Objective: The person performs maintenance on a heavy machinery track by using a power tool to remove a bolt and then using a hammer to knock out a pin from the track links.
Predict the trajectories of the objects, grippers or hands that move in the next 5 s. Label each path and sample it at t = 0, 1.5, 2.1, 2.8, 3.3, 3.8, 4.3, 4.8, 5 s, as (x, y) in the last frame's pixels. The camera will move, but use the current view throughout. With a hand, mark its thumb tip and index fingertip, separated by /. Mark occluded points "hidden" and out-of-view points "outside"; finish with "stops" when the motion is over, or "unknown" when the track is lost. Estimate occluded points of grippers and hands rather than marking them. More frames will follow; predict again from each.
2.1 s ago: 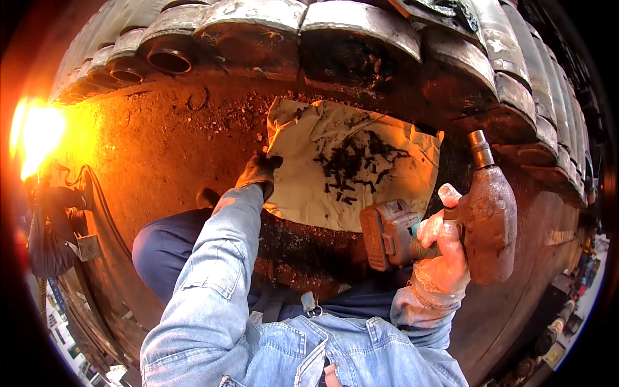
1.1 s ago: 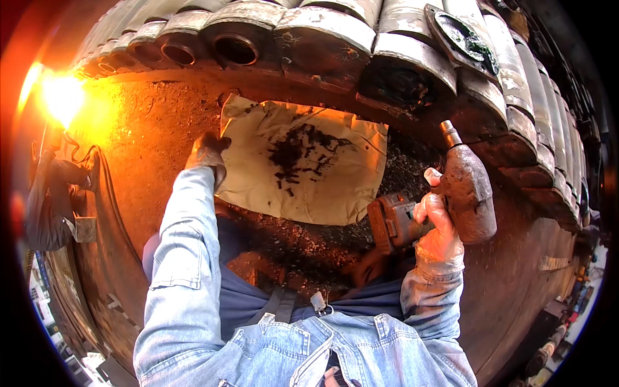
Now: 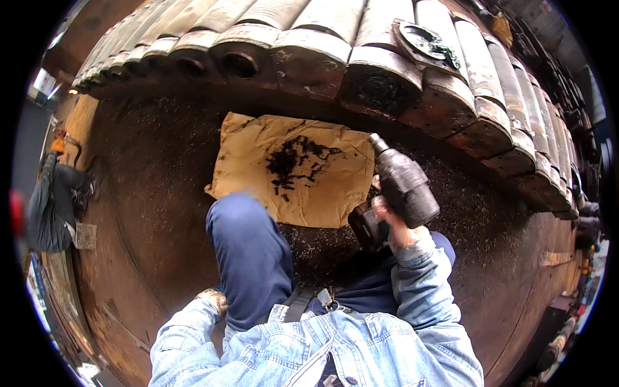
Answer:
cordless impact wrench: (402, 190) (332, 199) (346, 205) (348, 131) (350, 116) (348, 115) (348, 119) (347, 116) (338, 116)
left hand: (237, 265)/(229, 256) (171, 202)/(176, 200) (132, 125)/(134, 105) (234, 141)/(242, 126) (230, 137)/(235, 115) (226, 128)/(231, 106) (236, 127)/(242, 109) (240, 125)/(247, 109) (245, 125)/(252, 110)
right hand: (379, 206)/(383, 181) (299, 204)/(317, 189) (312, 204)/(326, 193) (318, 131)/(325, 125) (322, 117)/(325, 113) (318, 110)/(316, 111) (319, 125)/(340, 116) (320, 116)/(331, 110) (322, 111)/(330, 105)

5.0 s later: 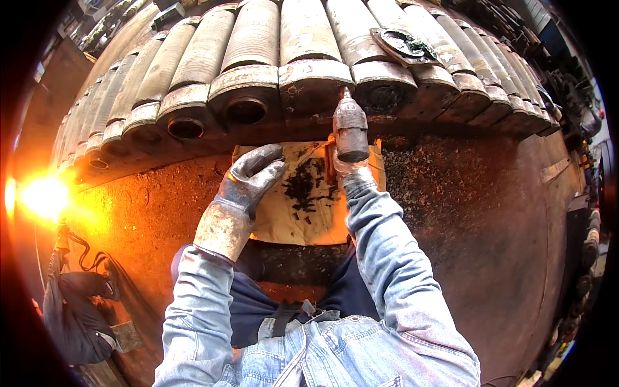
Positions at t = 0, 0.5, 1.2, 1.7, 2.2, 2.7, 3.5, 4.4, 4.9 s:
cordless impact wrench: (349, 131) (346, 128) (368, 133) (366, 131) (367, 138) (381, 144) (389, 157) stops
small dark bolt: hidden (341, 88) (341, 88) (341, 88) hidden hidden (357, 116) (313, 58) (327, 73)
left hand: (280, 168)/(278, 151) (273, 146)/(282, 133) (308, 107)/(325, 118) (315, 95)/(333, 110) (321, 83)/(338, 96) (348, 80)/(365, 92) (352, 91)/(375, 108) (261, 46)/(299, 39) (330, 82)/(325, 52)
right hand: (335, 131)/(337, 123) (340, 130)/(340, 120) (348, 145)/(351, 118) (341, 144)/(347, 118) (346, 153)/(349, 141) (356, 160)/(360, 151) (366, 170)/(369, 156) (364, 170)/(363, 156) (365, 176)/(371, 145)

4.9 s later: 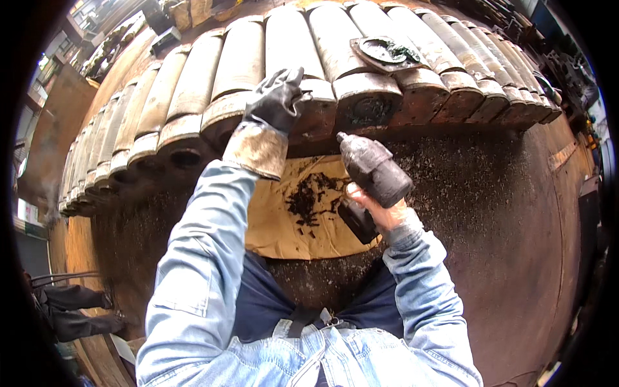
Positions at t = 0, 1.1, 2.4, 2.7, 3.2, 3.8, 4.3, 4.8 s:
cordless impact wrench: (373, 172) (368, 171) (341, 203) (349, 209) (383, 196) (363, 190) (361, 163) (358, 155)
left hand: (312, 100)/(304, 70) (295, 85)/(300, 76) (293, 143)/(318, 143) (301, 141)/(337, 152) (286, 167)/(320, 164) (290, 171)/(296, 155) (316, 187)/(306, 174) (283, 156)/(288, 148)
right hand: (351, 192)/(354, 161) (346, 184)/(352, 160) (331, 210)/(327, 184) (334, 220)/(328, 178) (370, 226)/(366, 222) (362, 238)/(354, 232) (341, 183)/(339, 179) (338, 172)/(340, 168)

